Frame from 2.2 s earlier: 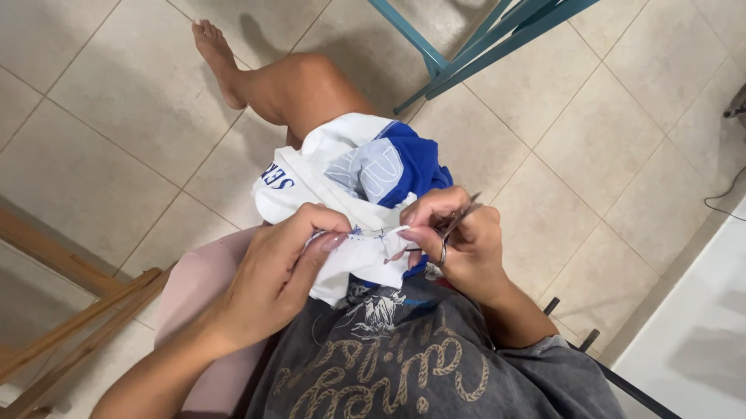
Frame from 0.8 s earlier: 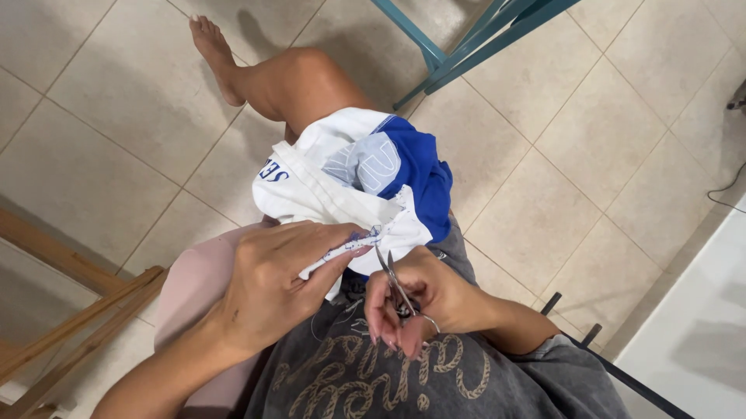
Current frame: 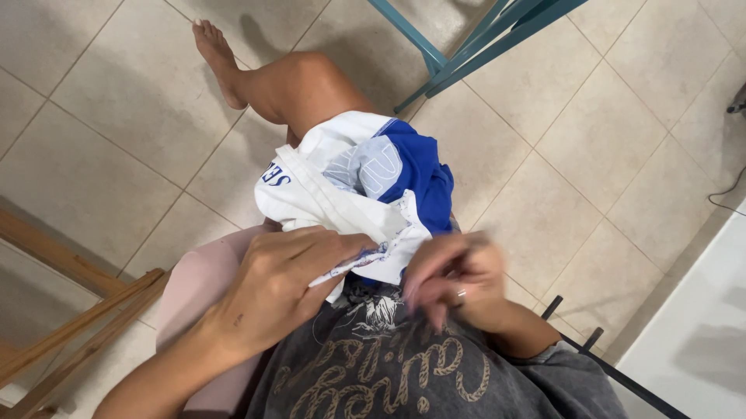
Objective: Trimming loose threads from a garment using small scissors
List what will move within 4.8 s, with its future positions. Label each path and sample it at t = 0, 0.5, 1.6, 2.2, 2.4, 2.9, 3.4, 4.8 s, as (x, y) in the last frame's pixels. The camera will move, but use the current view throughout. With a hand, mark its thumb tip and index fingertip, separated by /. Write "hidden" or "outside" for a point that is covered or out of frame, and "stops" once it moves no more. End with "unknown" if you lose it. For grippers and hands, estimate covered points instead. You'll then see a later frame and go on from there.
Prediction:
white and blue shirt: (356, 198) (357, 201) (353, 197) (354, 186) (354, 182) (351, 189) stops
small metal scissors: (449, 285) (466, 230) (441, 217) (400, 203) (399, 208) (415, 304) (398, 283) (391, 281)
left hand: (341, 259)/(366, 245) (335, 242)/(340, 237) (378, 252)/(349, 225) (352, 243)/(358, 247) (353, 253)/(360, 259) (353, 231)/(362, 235) (351, 237)/(362, 240) (354, 241)/(369, 239)
right hand: (431, 290)/(410, 286) (409, 235)/(412, 229) (391, 230)/(398, 222) (367, 216)/(367, 218) (379, 236)/(373, 231) (416, 378)/(373, 286) (417, 353)/(343, 280) (364, 329)/(340, 288)

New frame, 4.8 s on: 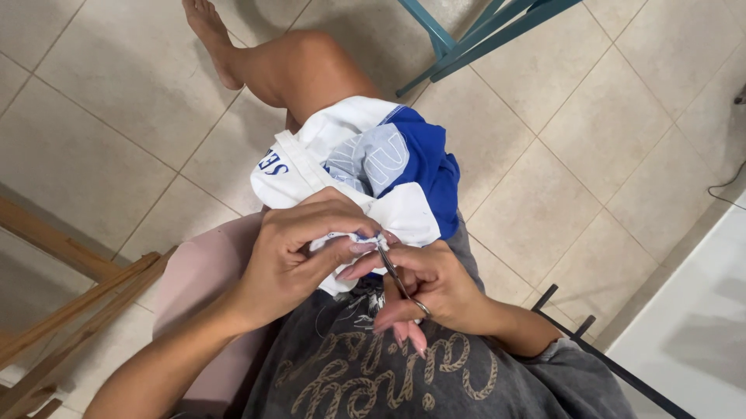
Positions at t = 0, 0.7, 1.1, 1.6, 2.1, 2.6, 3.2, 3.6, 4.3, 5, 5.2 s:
white and blue shirt: (357, 184) (361, 184) (361, 182) (363, 182) (365, 182) (365, 182) (362, 184) (359, 188) (360, 190) (373, 195) (368, 199)
small metal scissors: (397, 279) (402, 283) (401, 284) (409, 278) (408, 289) (408, 284) (465, 211) (412, 238) (440, 222) (435, 216) (460, 200)
left hand: (362, 239)/(377, 236) (369, 245)/(381, 243) (365, 244)/(377, 247) (374, 245)/(383, 245) (374, 244)/(381, 244) (377, 249)/(385, 248) (361, 249)/(381, 238) (359, 248)/(362, 244) (353, 227)/(352, 221) (328, 206)/(324, 201) (301, 179)/(284, 183)
right hand: (369, 329)/(345, 285) (395, 344)/(358, 300) (385, 336)/(387, 315) (408, 326)/(384, 305) (420, 345)/(384, 320) (416, 335)/(387, 314) (405, 255)/(410, 217) (362, 264)/(376, 242) (377, 251)/(382, 229) (375, 226)/(387, 215) (400, 210)/(408, 197)

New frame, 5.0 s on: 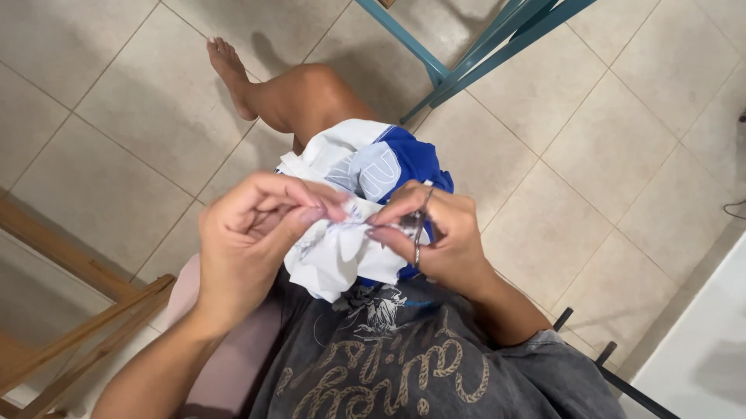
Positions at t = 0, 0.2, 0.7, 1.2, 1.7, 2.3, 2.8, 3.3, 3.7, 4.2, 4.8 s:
white and blue shirt: (361, 204) (360, 209) (368, 208) (371, 213) (363, 207) (351, 191) (351, 188) (346, 198) (346, 188) (355, 187) (355, 204)
small metal scissors: (420, 223) (442, 208) (463, 208) (464, 198) (487, 188) (466, 202) (463, 217) (478, 192) (488, 193) (497, 186) (502, 190)
left hand: (320, 211)/(316, 207) (295, 186)/(281, 190) (375, 224)/(333, 239) (374, 206)/(355, 204) (393, 223)/(386, 192) (391, 243)/(343, 249) (392, 216)/(352, 241) (380, 192)/(371, 236) (405, 221)/(394, 222) (372, 207)/(410, 215) (242, 164)/(226, 154)
right hand: (366, 233)/(376, 223) (388, 219)/(396, 207) (414, 217)/(415, 204) (417, 209)/(421, 196) (446, 192)/(450, 184) (413, 222)/(422, 212) (412, 223)/(416, 216) (438, 204)/(442, 195) (445, 205)/(456, 196) (460, 194)/(471, 186) (475, 203)/(481, 197)

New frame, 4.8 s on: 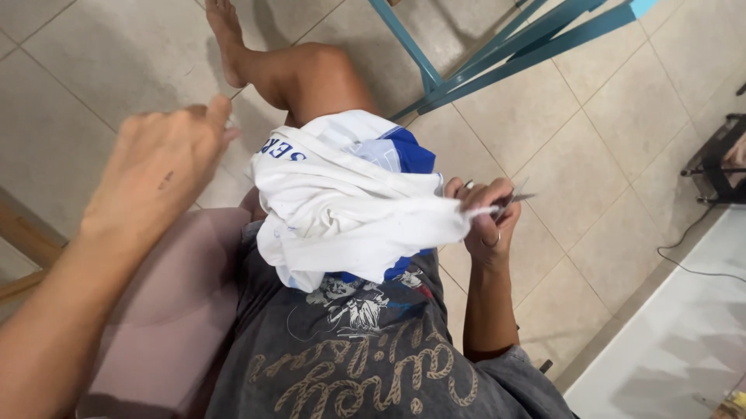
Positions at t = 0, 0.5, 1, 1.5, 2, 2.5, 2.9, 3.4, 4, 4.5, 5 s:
white and blue shirt: (350, 198) (347, 201) (348, 204) (369, 207) (383, 174) (385, 179) (359, 189) (360, 191) (347, 191) (351, 185) (352, 186)
small metal scissors: (501, 205) (500, 217) (485, 221) (445, 252) (510, 179) (491, 185) (463, 194) (458, 178) (458, 190) (458, 201) (432, 201)
left hand: (231, 135)/(215, 122) (269, 224)/(255, 249) (352, 136)/(313, 163) outside (648, 40)/(556, 70) (409, 229)/(417, 185) (340, 204)/(329, 230) (341, 201)/(343, 214) (303, 167)/(317, 173) (345, 205)/(358, 201) (354, 205)/(353, 210)
right hand: (473, 214)/(478, 209) (467, 230)/(473, 222) (453, 238)/(455, 228) (401, 256)/(407, 245) (467, 171)/(476, 167) (439, 186)/(441, 175) (401, 194)/(411, 188) (412, 158)/(420, 156) (346, 237)/(361, 190) (390, 193)/(405, 195) (356, 213)/(376, 178)

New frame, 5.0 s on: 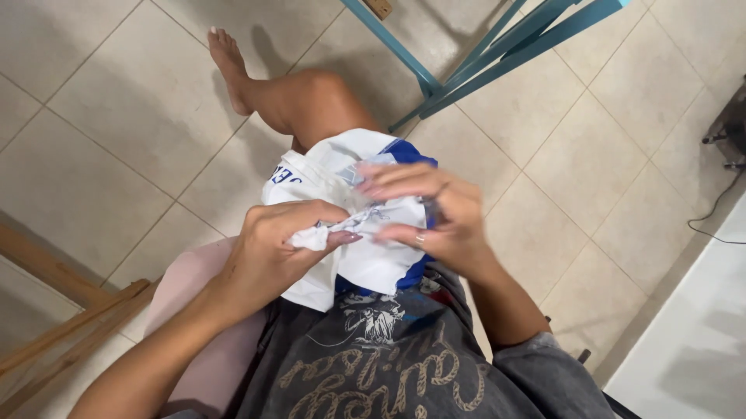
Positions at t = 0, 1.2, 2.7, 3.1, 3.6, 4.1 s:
small metal scissors: (429, 215) hidden (529, 215) (406, 309) stops
left hand: (356, 227)/(355, 232) (333, 218)/(346, 215) (341, 257)/(320, 274) (346, 291)/(329, 294) (358, 323)/(334, 308) (369, 344)/(357, 308)
right hand: (359, 234)/(373, 200) outside (469, 303)/(445, 201) (403, 374)/(380, 340) (398, 377)/(375, 330) (390, 355)/(403, 298)

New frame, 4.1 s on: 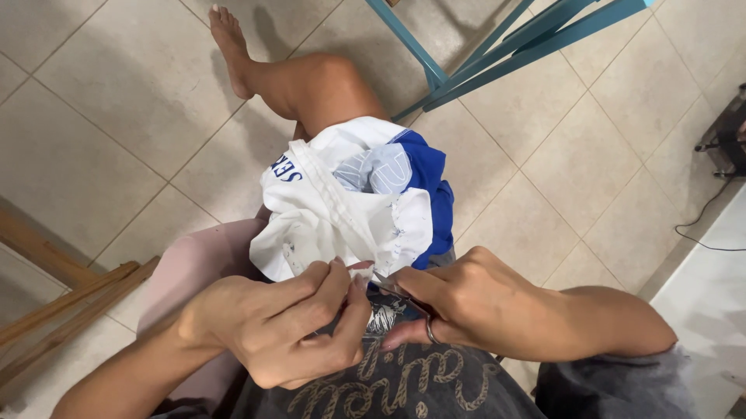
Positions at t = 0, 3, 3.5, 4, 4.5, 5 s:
white and blue shirt: (356, 204) (356, 165) (356, 135) (354, 157) (356, 182) (350, 176)
small metal scissors: (410, 303) hidden hidden (426, 256) (455, 231) (449, 239)
left hand: (372, 339)/(361, 302) (300, 288)/(301, 289) (341, 246)/(345, 243) (370, 241)/(377, 235) (386, 255)/(398, 258) (375, 250)/(386, 247)
right hand: (388, 350)/(403, 294) outside (461, 220)/(465, 215) (397, 244)/(407, 229) (420, 234)/(431, 222) (405, 249)/(413, 228)

